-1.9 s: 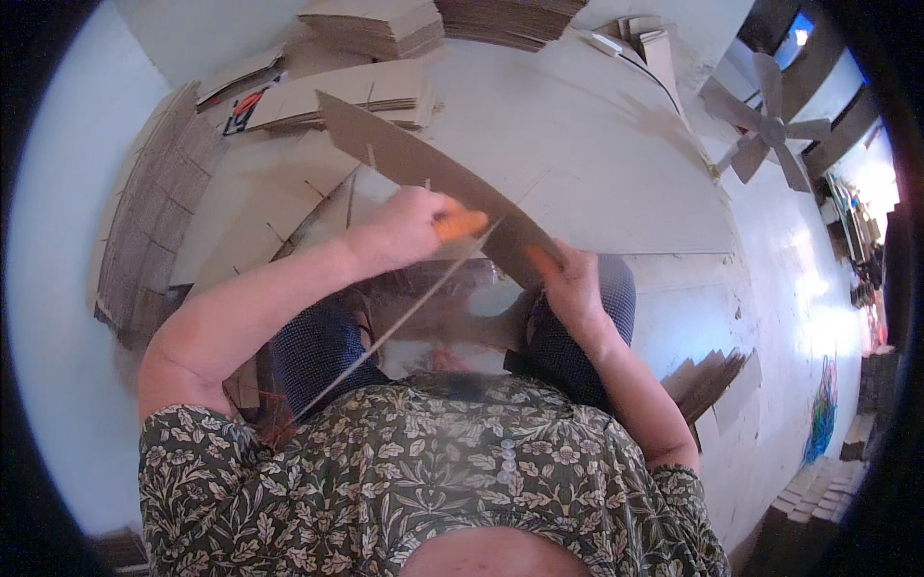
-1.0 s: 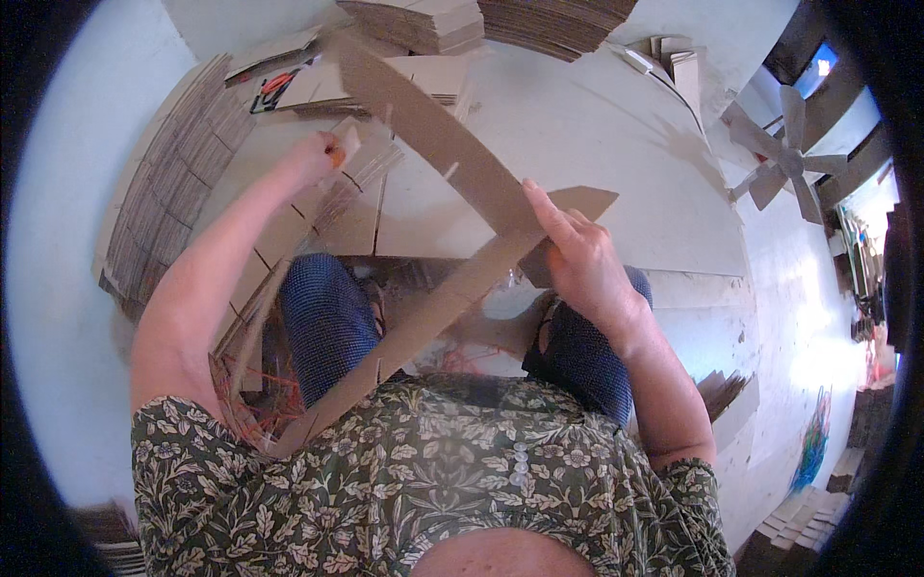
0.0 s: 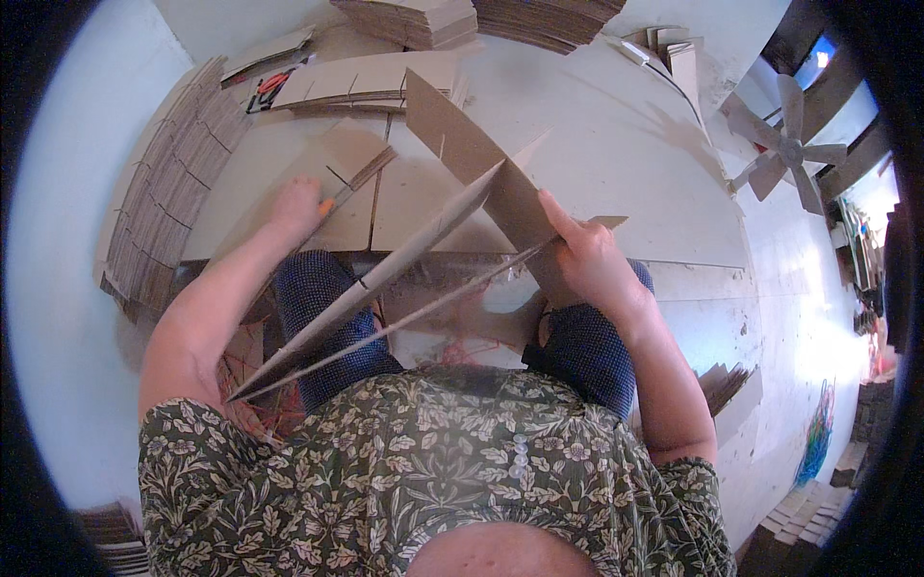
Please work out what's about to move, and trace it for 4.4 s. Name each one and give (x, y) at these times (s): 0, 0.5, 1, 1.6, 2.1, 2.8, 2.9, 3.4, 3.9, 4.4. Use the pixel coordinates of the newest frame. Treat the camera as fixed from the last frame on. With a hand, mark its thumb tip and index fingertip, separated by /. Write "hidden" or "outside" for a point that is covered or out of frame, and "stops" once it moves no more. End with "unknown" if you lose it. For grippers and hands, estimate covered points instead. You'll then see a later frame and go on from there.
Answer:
short slotted cardboard strip: (487, 170) (469, 164) (478, 172) (557, 142) (532, 149) (589, 137) stops
long slotted cardboard strip: (429, 307) (439, 328) (461, 325) (511, 264) (508, 251) (519, 210) (557, 232) stops
long slotted cardboard strip: (387, 270) (392, 280) (397, 284) (476, 240) (457, 229) (487, 191) stops
long slotted cardboard strip: (282, 213) (285, 225) (318, 240) (456, 194) (435, 185) (470, 167) (470, 167) (474, 162) (477, 156) (469, 163)
short slotted cardboard strip: (354, 79) (354, 79) (354, 79) (354, 79) (351, 89) (360, 81) (368, 88) (559, 116) (612, 123) (604, 144)
left hand: (327, 204)/(314, 192) (331, 161)/(320, 158) (401, 140)/(395, 140) (405, 101)/(396, 77) (411, 105)/(410, 94) (404, 78)/(407, 81) (399, 71)/(405, 70) (544, 180)/(558, 144) (455, 173)/(459, 168) (445, 170)/(452, 160)
right hand: (567, 245)/(547, 192) (574, 266)/(552, 209) (579, 265)/(559, 207) (633, 203)/(614, 157) (613, 192)/(588, 148) (599, 172)/(599, 150) (598, 170)/(594, 153) (663, 151)/(650, 140) (685, 214)/(680, 205) (674, 238)/(674, 230)

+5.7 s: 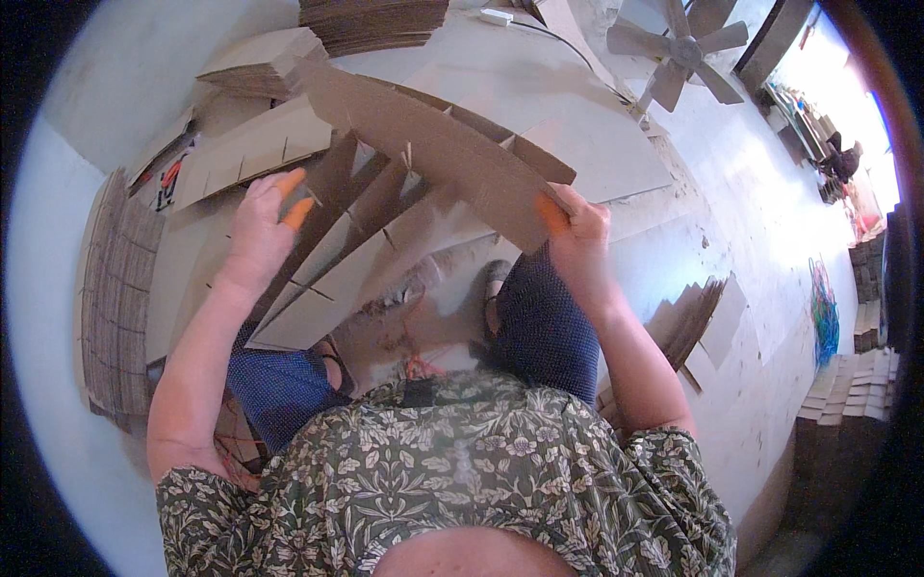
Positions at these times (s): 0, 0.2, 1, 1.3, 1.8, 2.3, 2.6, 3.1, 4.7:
short slotted cardboard strip: (474, 124) (474, 124) (493, 131) (493, 129) (490, 132) (483, 109) (481, 95) (478, 88) (478, 89)
long slotted cardboard strip: (387, 257) (387, 257) (447, 252) (451, 250) (449, 264) (454, 248) (453, 240) (446, 251) (438, 219)
long slotted cardboard strip: (358, 224) (405, 195) (405, 198) (405, 192) (401, 206) (389, 202) (387, 191) hidden (376, 188)
long slotted cardboard strip: (321, 195) (335, 165) (335, 165) (360, 177) (349, 190) (311, 188) (310, 175) (277, 218) (327, 181)
short slotted cardboard strip: (433, 144) (436, 148) (452, 154) (452, 159) (438, 165) (431, 145) (431, 133) hidden (428, 120)
short slotted cardboard strip: (253, 151) (253, 151) (253, 151) (253, 151) (253, 151) (237, 157) (230, 157) (339, 144) (393, 151)
left hand: (308, 201)/(306, 175) (403, 219)/(398, 197) (390, 194)/(377, 190) (381, 163)/(370, 155) (348, 160)/(333, 163) (306, 164)/(296, 136) (293, 142)/(290, 135) (395, 214)/(415, 176) (287, 268)/(284, 272)
right hand: (538, 203)/(533, 195) (530, 201)/(527, 194) (546, 227)/(541, 214) (542, 232)/(546, 199) (543, 226)/(521, 181) (544, 188)/(518, 152) (538, 171)/(521, 141) (472, 131)/(457, 130) (519, 211)/(494, 162)

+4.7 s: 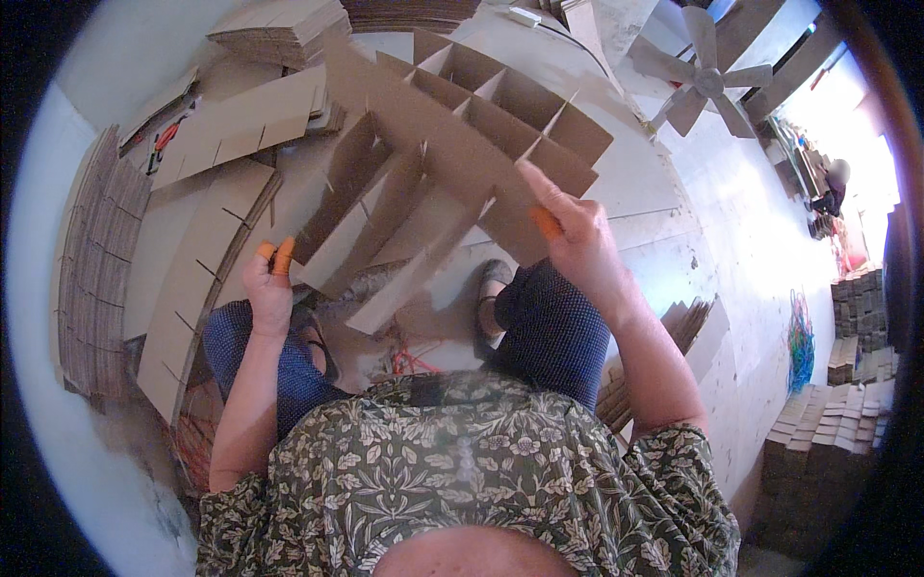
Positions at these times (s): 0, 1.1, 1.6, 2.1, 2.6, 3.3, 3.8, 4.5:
short slotted cardboard strip: (517, 91) (525, 81) (532, 75) (532, 75) (532, 75) (532, 75) (532, 75) (542, 81)
long slotted cardboard strip: (469, 216) (502, 206) (487, 208) (487, 208) (487, 208) (487, 208) (487, 208) (518, 175)
long slotted cardboard strip: (404, 176) (422, 168) (398, 199) (398, 199) (398, 199) (398, 199) (398, 199) (404, 186)
long slotted cardboard strip: (351, 162) (349, 145) (332, 163) (332, 163) (332, 163) (332, 163) (332, 163) (341, 153)
short slotted cardboard strip: (469, 115) (490, 103) (493, 96) (493, 96) (493, 96) (493, 96) (493, 96) (505, 103)
short slotted cardboard strip: (436, 141) (447, 146) (452, 132) (452, 132) (452, 132) (452, 132) (452, 132) (469, 130)
short slotted cardboard strip: (238, 127) (238, 127) (231, 132) (258, 115) (437, 136) (440, 158) (439, 157) (428, 166)
left hand: (288, 248)/(284, 252) (261, 164)/(244, 143) (278, 114)/(273, 104) (313, 116)/(323, 90) (315, 83)/(290, 62) (314, 94)/(315, 80) (317, 123)/(318, 116) (373, 206)/(373, 191)
right hand: (538, 217)/(522, 166) (552, 204)/(532, 162) (547, 185)/(548, 149) (509, 164)/(495, 150) (597, 221)/(593, 216) (560, 261)/(555, 249) (545, 261)/(545, 244) (534, 249)/(509, 189)

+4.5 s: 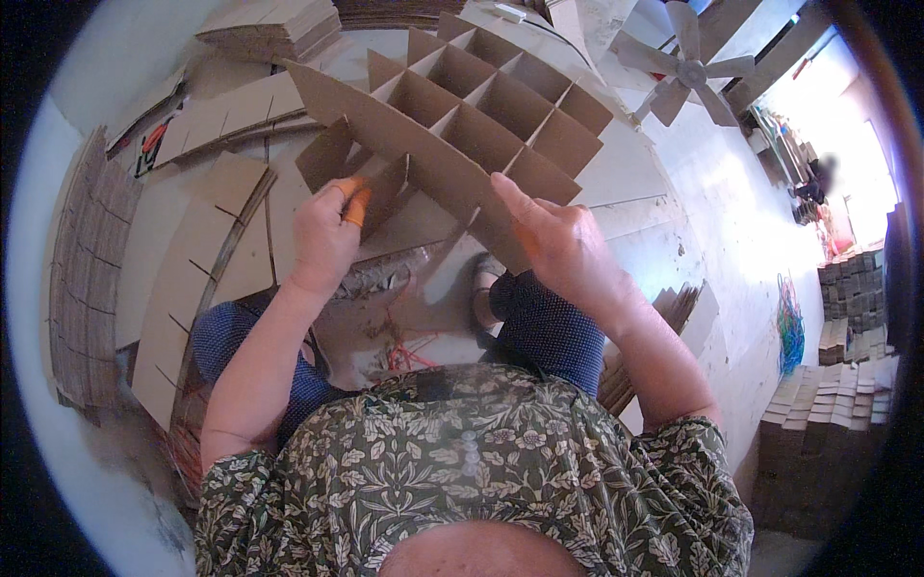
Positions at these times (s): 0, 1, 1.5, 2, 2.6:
long slotted cardboard strip: (514, 162) (524, 163) (523, 171) (518, 184) hidden
long slotted cardboard strip: (396, 177) (399, 178) (404, 187) (446, 140) hidden
long slotted cardboard strip: (332, 144) (331, 142) (347, 145) (386, 101) hidden
short slotted cardboard strip: (422, 156) (425, 154) (431, 159) (425, 182) hidden
left hand: (363, 200)/(363, 185) (363, 179)/(359, 141) (332, 157)/(341, 116) (336, 160)/(322, 140) (423, 251)/(429, 228)
right hand: (528, 237)/(502, 177) (531, 229)/(508, 178) (539, 243)/(515, 186) (553, 182)/(586, 138) (644, 250)/(654, 216)

